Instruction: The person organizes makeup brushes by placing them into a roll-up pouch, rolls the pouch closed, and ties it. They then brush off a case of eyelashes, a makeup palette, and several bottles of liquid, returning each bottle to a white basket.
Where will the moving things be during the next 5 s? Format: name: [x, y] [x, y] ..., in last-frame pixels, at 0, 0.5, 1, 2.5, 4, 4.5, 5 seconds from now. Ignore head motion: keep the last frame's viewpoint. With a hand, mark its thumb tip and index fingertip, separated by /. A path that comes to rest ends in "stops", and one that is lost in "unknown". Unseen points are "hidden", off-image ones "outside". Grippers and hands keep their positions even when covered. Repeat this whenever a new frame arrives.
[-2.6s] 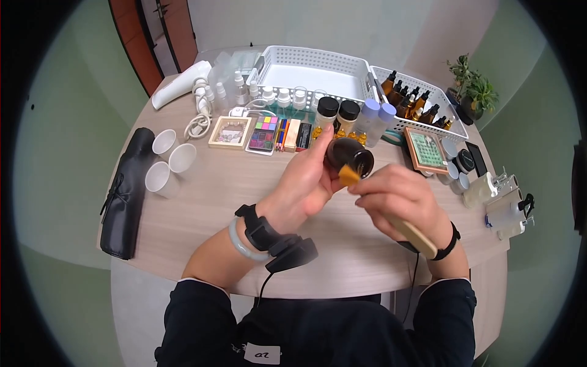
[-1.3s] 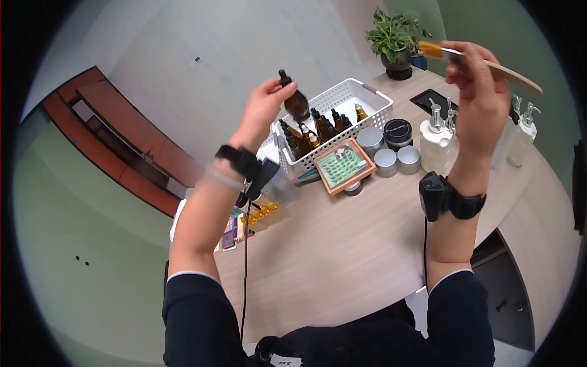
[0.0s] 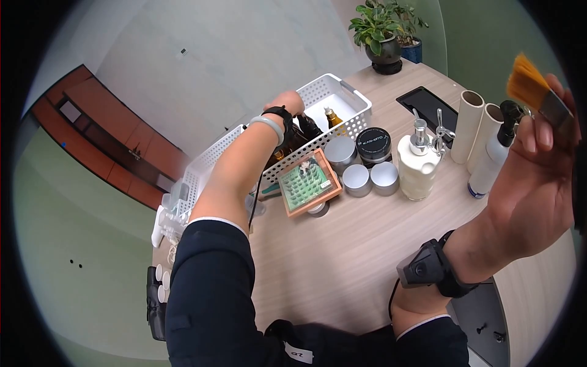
wooden brush with orange bristles: hidden hidden [557, 117] [155, 290] [148, 294] [154, 307] [142, 278]
shiny gold dropper bottle: [333, 120] [333, 120] [332, 119] [172, 306] [168, 289] [171, 281] [170, 283]
left hand: [302, 115]/[292, 110] [315, 105]/[312, 95] [327, 120]/[325, 110] [180, 311]/[171, 304] [153, 269]/[161, 270] [158, 265]/[166, 265] [155, 267]/[166, 266]

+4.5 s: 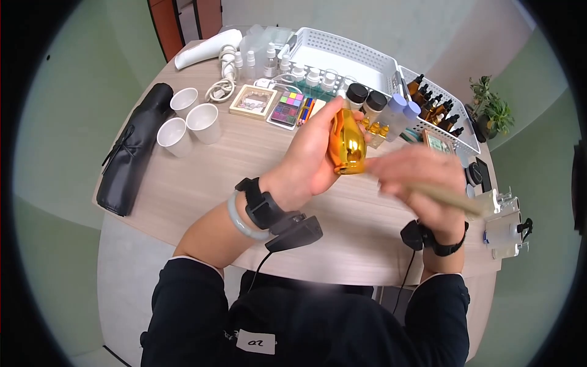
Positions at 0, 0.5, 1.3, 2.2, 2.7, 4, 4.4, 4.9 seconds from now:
wooden brush with orange bristles: [420, 186] [416, 122] [410, 185] [429, 192] [411, 232] [549, 241] stops
shiny gold dropper bottle: [347, 140] [351, 144] [357, 140] [355, 156] [352, 157] [473, 138] [462, 138] [477, 148]
left hand: [339, 100]/[361, 115] [352, 103]/[367, 119] [347, 107]/[360, 116] [355, 113]/[370, 133] [358, 123]/[367, 139] [478, 140]/[473, 128] [464, 142]/[462, 130] [457, 138]/[457, 131]
right hand: [379, 191]/[380, 173] [382, 127]/[378, 117] [382, 178]/[381, 171] [402, 181]/[403, 173] [401, 223]/[401, 213] [552, 256]/[554, 240] [548, 262]/[553, 246] [548, 262]/[551, 246]

